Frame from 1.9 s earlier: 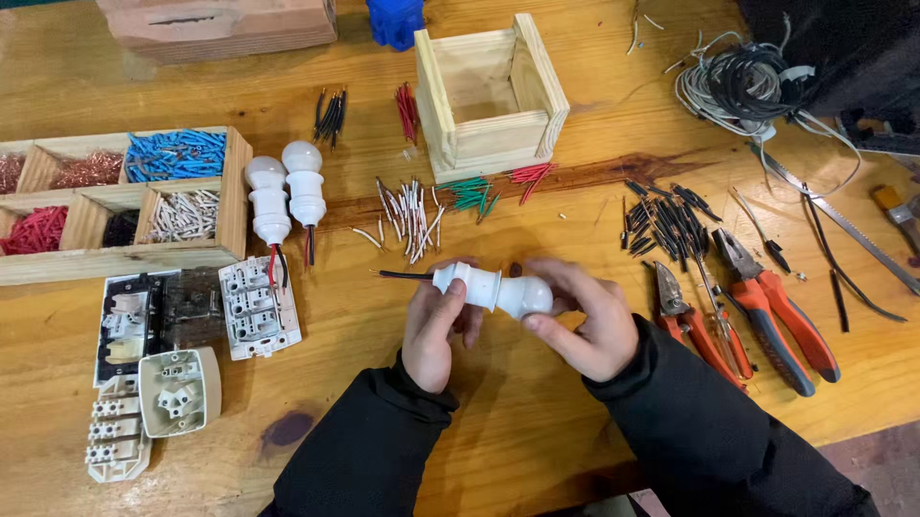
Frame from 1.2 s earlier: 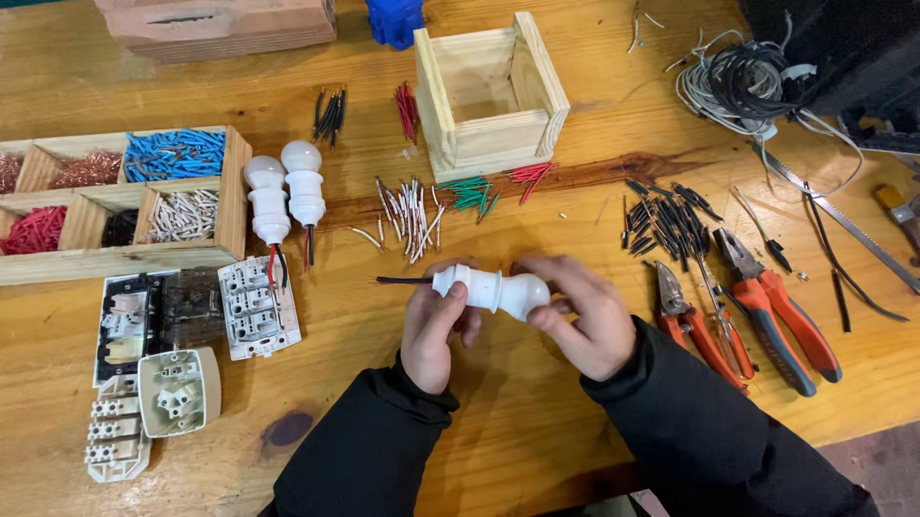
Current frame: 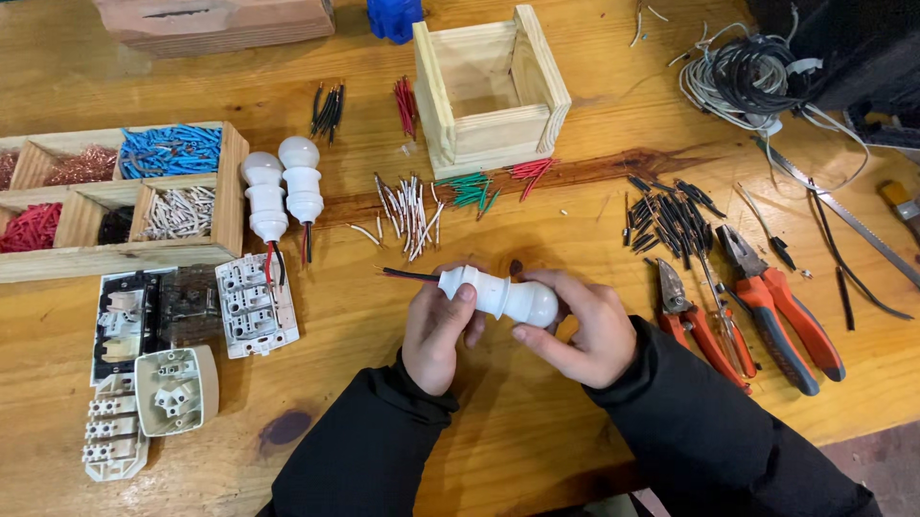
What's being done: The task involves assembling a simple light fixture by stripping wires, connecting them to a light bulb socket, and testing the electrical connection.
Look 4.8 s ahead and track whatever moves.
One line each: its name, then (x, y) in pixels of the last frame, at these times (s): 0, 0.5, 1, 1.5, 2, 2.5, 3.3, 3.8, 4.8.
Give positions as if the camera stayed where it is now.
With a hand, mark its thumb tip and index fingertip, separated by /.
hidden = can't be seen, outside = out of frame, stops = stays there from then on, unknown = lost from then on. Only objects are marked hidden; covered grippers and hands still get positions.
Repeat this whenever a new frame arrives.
white light bulb in socket with red and black wires: (497, 296) (501, 295) (506, 305) (505, 307) (496, 310) (492, 321) (505, 374) (501, 372) (502, 382)
left hand: (466, 287)/(485, 278) (472, 291)/(485, 270) (481, 300)/(495, 280) (481, 306)/(486, 281) (474, 299)/(483, 274) (482, 302)/(489, 285) (548, 353)/(537, 336) (540, 351)/(533, 338) (541, 360)/(539, 347)
right hand: (515, 325)/(522, 276) (523, 318)/(523, 281) (524, 318)/(519, 304) (527, 320)/(507, 313) (517, 327)/(497, 312) (506, 349)/(506, 356) (548, 303)/(543, 275) (556, 288)/(549, 280) (553, 295)/(553, 292)

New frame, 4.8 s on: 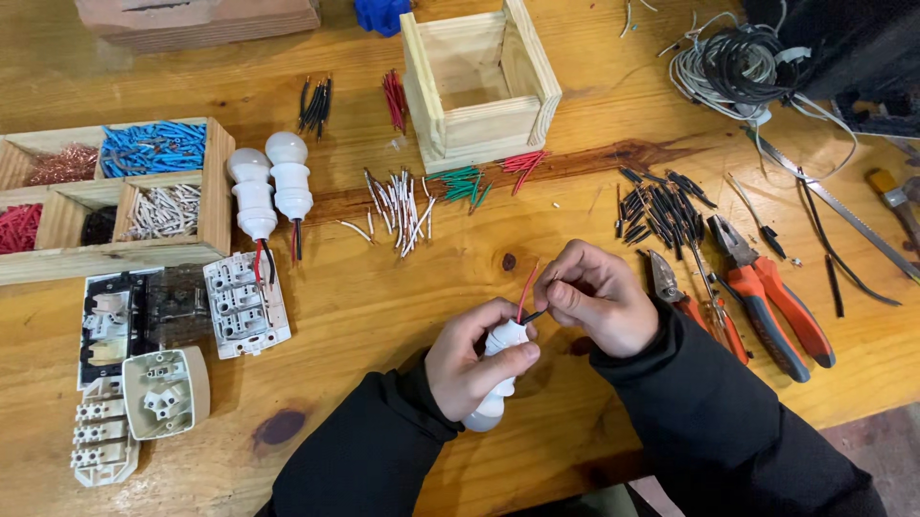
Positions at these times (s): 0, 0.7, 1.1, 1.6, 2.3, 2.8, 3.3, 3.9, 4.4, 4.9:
left hand: (536, 350)/(534, 338) (543, 354)/(535, 350) (547, 362)/(545, 358) (548, 360)/(546, 356) (537, 352)/(541, 340) (541, 356)/(541, 346) (550, 360)/(550, 353) (552, 365)/(557, 359) (542, 352)/(546, 336) (534, 344)/(539, 331)
right hand: (547, 285)/(547, 283) (540, 294)/(536, 284) (536, 299)/(538, 295) (532, 304)/(528, 300) (558, 286)/(547, 268) (565, 293)/(554, 268) (547, 295)/(543, 284) (542, 302)/(537, 308) (553, 301)/(533, 263) (543, 297)/(533, 264)

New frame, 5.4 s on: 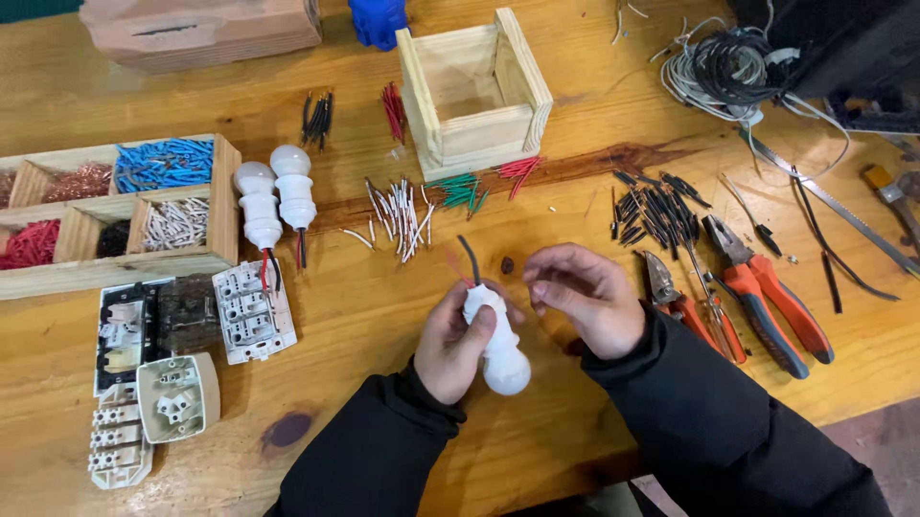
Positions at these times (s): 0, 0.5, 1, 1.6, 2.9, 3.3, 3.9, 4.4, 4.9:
white light bulb in socket with red and black wires: (496, 339) (493, 285) (660, 233) outside outside outside outside outside outside
left hand: (493, 308)/(506, 294) (469, 273)/(471, 240) (673, 217)/(651, 174) outside outside outside outside outside outside
right hand: (537, 289)/(532, 263) (502, 324)/(508, 271) (648, 275)/(661, 236) outside outside outside outside outside outside

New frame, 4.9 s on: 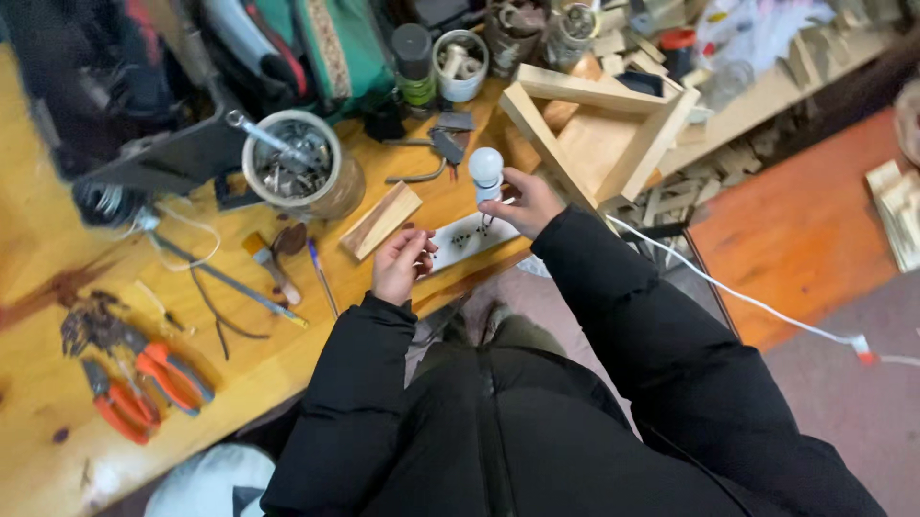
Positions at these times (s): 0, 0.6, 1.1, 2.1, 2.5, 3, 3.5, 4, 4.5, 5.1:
white light bulb in socket with red and black wires: (487, 180) (475, 179) (471, 195) stops
left hand: (423, 233)/(431, 233) (446, 219)/(447, 217) (464, 222)/(456, 207) (475, 221)/(463, 193) (480, 213)/(469, 196) stops
right hand: (479, 206)/(484, 178) (471, 204)/(473, 176) (472, 221)/(472, 190) (472, 225)/(479, 191) (485, 229)/(481, 179) (518, 235)/(491, 207) (516, 231)/(491, 206) (514, 238)/(488, 206) (497, 231)/(487, 224) (492, 232)/(490, 224)

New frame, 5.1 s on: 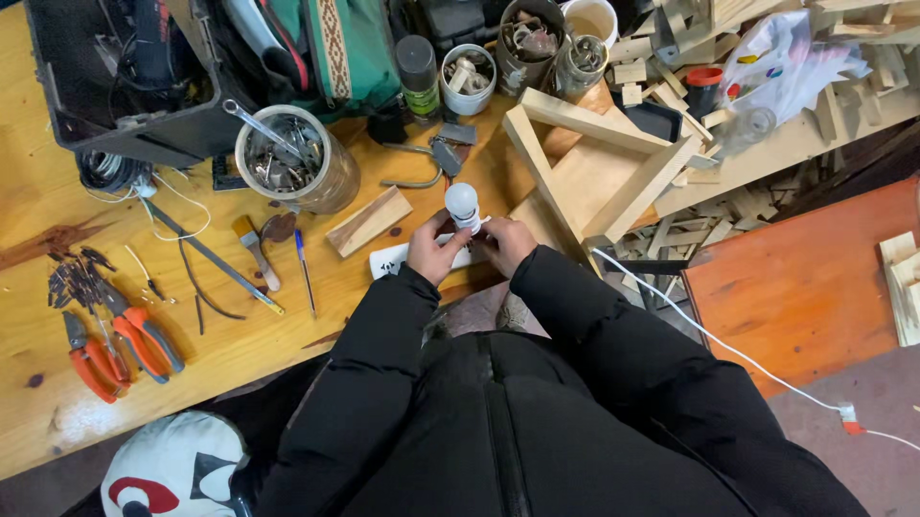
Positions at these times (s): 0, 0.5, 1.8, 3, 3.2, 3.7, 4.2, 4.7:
right hand: (479, 245)/(478, 236) (477, 241)/(476, 235) (487, 242)/(482, 230) (502, 254)/(487, 222) (504, 256)/(488, 225) (507, 253)/(489, 226) (506, 251)/(490, 226) (508, 250)/(492, 217)

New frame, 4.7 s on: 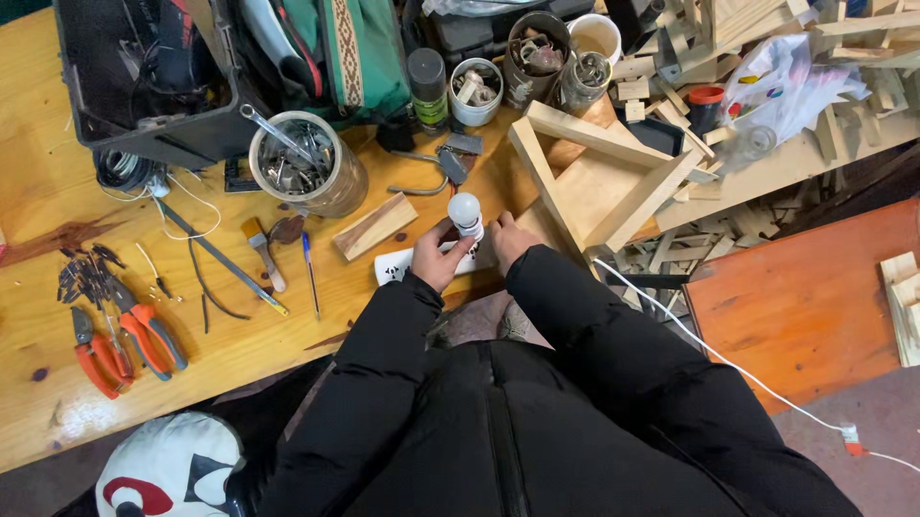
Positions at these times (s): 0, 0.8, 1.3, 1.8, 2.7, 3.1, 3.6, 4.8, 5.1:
white light bulb in socket with red and black wires: (467, 218) (343, 283) (229, 371) (81, 473) outside outside outside outside outside
left hand: (473, 235)/(462, 218) (359, 287)/(362, 278) (244, 374)/(248, 361) (111, 464)/(118, 446) outside outside outside outside outside
right hand: (510, 259)/(495, 227) (441, 271)/(431, 269) (331, 339)/(333, 333) (198, 416)/(196, 411) outside outside outside outside outside

